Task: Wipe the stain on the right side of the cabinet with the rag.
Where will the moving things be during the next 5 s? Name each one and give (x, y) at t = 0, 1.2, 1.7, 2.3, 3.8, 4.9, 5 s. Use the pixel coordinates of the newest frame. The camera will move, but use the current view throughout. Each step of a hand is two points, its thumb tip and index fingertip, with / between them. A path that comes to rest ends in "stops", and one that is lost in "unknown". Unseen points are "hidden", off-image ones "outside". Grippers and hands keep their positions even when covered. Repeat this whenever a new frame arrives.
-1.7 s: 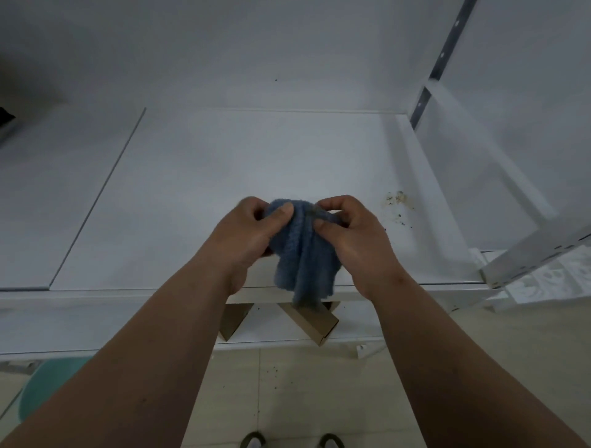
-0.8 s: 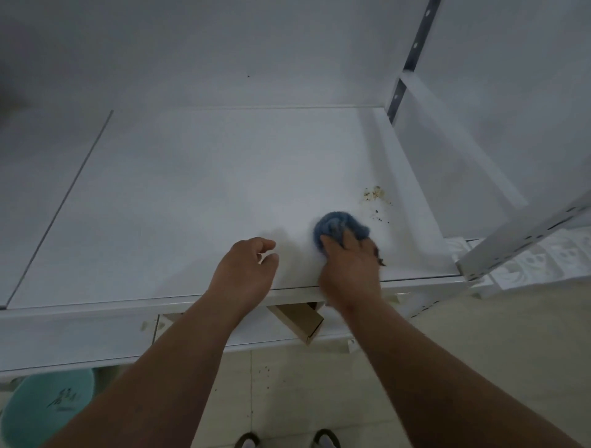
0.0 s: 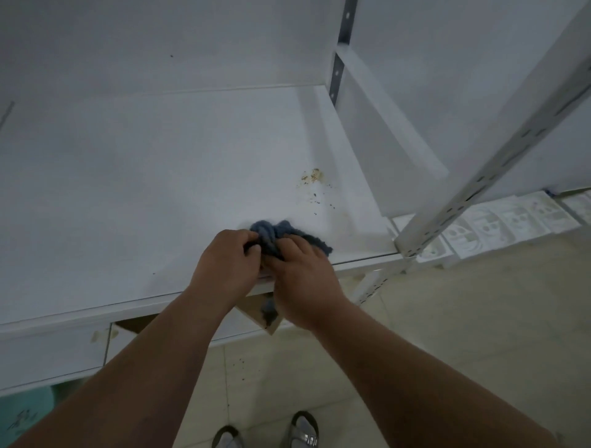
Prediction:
blue rag: (280, 237) (325, 225) (314, 279) (308, 281) (149, 305) (256, 232) (284, 223)
left hand: (255, 240)/(258, 229) (297, 226)/(298, 216) (293, 236)/(293, 223) (266, 229)/(267, 217) (97, 261)/(104, 238) (250, 232)/(254, 227) (260, 229)/(259, 217)
right hand: (270, 287)/(259, 257) (326, 276)/(321, 233) (323, 272)/(315, 285) (317, 283)/(298, 266) (160, 317)/(145, 312) (267, 278)/(250, 248) (301, 253)/(283, 221)

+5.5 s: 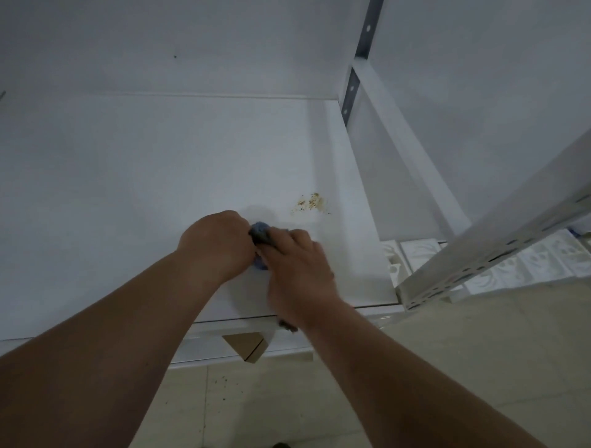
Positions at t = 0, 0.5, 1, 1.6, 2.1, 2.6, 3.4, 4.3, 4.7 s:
blue rag: (260, 240) (274, 236) (322, 215) (316, 200) (326, 188) (299, 183) (341, 197) (290, 211) (320, 175)
left hand: (240, 239)/(240, 245) (243, 233)/(242, 239) (239, 228)/(240, 232) (241, 220)/(233, 236) (235, 214)/(226, 232) (207, 202)/(208, 221) (266, 217)/(270, 205) (241, 182)/(243, 203) (253, 183)/(251, 173)
right hand: (277, 279)/(258, 250) (274, 269)/(263, 229) (324, 242)/(323, 207) (318, 223)/(317, 193) (328, 214)/(323, 185) (309, 204)/(296, 181) (343, 225)/(343, 192) (247, 223)/(232, 205) (316, 199)/(317, 167)

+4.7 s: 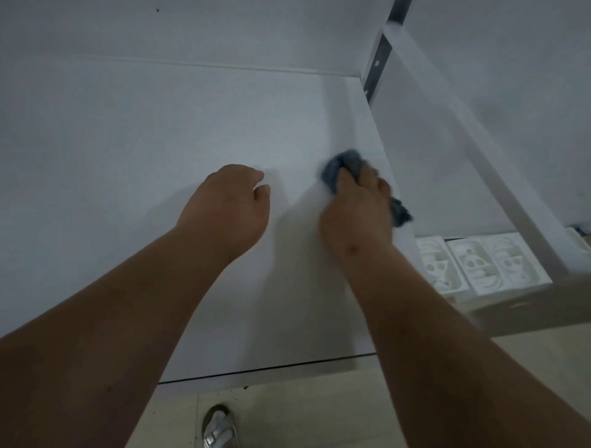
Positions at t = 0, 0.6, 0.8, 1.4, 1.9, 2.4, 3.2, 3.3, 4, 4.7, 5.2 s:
blue rag: (345, 171) (351, 149) (335, 191) (324, 231) (388, 252) (390, 288) (395, 302) (396, 313) (253, 305) (154, 332) (168, 322)
left hand: (263, 180)/(258, 166) (283, 159)/(277, 139) (283, 151)/(278, 135) (289, 193)/(285, 170) (326, 248)/(325, 218) (370, 289)/(372, 277) (347, 322)/(352, 279) (354, 331)/(359, 281) (185, 320)/(197, 284) (64, 320)/(99, 275) (104, 317)/(122, 281)
right hand: (340, 202)/(341, 160) (343, 174)/(345, 140) (283, 202)/(267, 168) (297, 265)/(290, 209) (391, 301)/(392, 240) (412, 342)/(383, 281) (419, 358)/(394, 296) (415, 383)/(395, 308) (262, 353)/(247, 288) (92, 406)/(41, 341) (159, 376)/(135, 306)

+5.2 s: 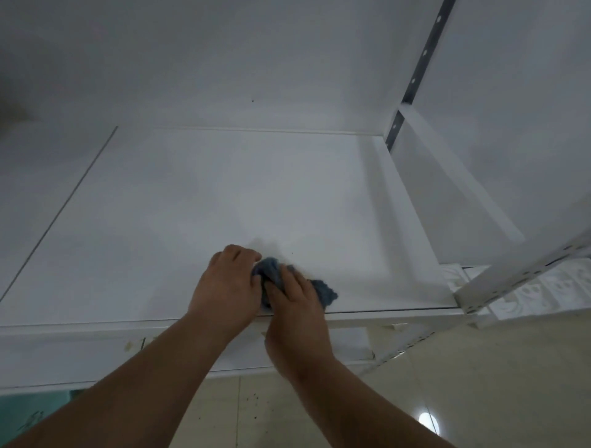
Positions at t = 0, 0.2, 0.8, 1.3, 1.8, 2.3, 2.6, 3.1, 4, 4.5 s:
blue rag: (282, 281) (303, 294) (336, 248) (240, 307) (268, 312) (278, 322) (281, 325) (303, 318) (284, 247) (308, 202)
left hand: (255, 272)/(259, 255) (262, 281)/(269, 279) (251, 259)/(254, 243) (217, 253)/(229, 239) (240, 265)/(236, 281) (277, 278)/(285, 265) (262, 278)/(270, 267) (307, 309)/(298, 292) (287, 217)/(280, 216) (277, 159)/(293, 144)
right hand: (277, 311)/(264, 271) (274, 325)/(253, 292) (334, 270)/(332, 243) (232, 326)/(212, 308) (261, 296)/(253, 291) (290, 307)/(293, 300) (299, 295)/(308, 297) (291, 261)/(302, 269) (333, 217)/(327, 231) (355, 172)/(338, 159)

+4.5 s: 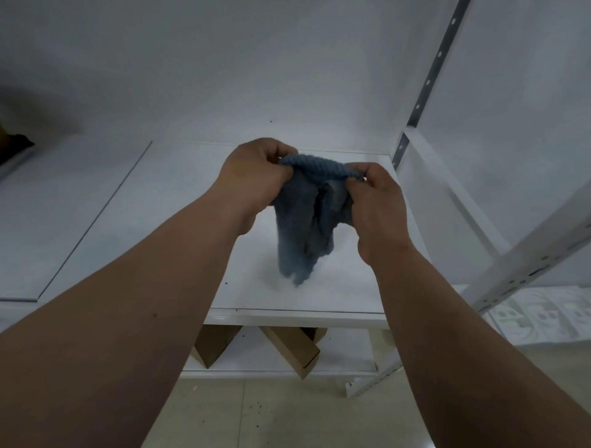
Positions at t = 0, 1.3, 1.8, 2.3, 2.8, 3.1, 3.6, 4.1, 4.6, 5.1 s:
blue rag: (311, 208) (276, 256) (245, 325) (257, 290) (214, 273) (199, 329) (282, 291) (413, 299) (404, 288) (351, 276)
left hand: (287, 171)/(301, 159) (238, 254)/(241, 248) (243, 255)/(249, 248) (195, 258)/(204, 245) (153, 275)/(163, 261) (171, 258)/(179, 247) (266, 268)/(272, 259) (405, 299)/(398, 290) (391, 271)/(389, 272) (356, 240)/(357, 247)
right hand: (353, 184)/(338, 172) (284, 255)/(279, 258) (261, 317)/(252, 322) (267, 315)/(257, 293) (222, 304)/(211, 278) (210, 309)/(204, 316) (284, 314)/(277, 309) (413, 320)/(401, 310) (408, 274)/(408, 276) (358, 278)/(351, 254)

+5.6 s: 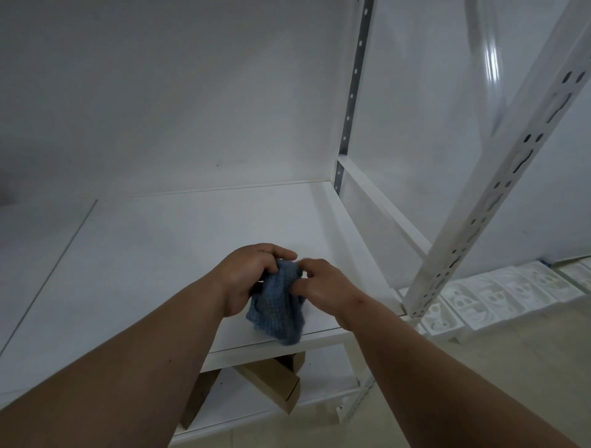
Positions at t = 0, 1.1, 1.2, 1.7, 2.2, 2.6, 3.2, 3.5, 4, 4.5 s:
blue rag: (278, 302) (261, 297) (259, 295) (257, 260) (262, 272) (256, 286) (257, 278) (257, 278) (250, 279) (222, 284)
left hand: (270, 274)/(295, 262) (254, 275)/(251, 267) (254, 263)/(249, 265) (252, 194)/(249, 198) (239, 299)/(236, 297) (222, 315)/(219, 313) (218, 255)/(204, 241) (218, 275)/(213, 279) (211, 260)/(207, 251) (216, 270)/(211, 262)
right hand: (291, 287)/(286, 273) (289, 270)/(297, 262) (284, 266)/(292, 259) (295, 212)/(292, 210) (304, 310)/(307, 310) (300, 318)/(310, 315) (309, 255)/(327, 238) (298, 274)/(307, 270) (309, 253)/(312, 252) (249, 265)/(248, 257)

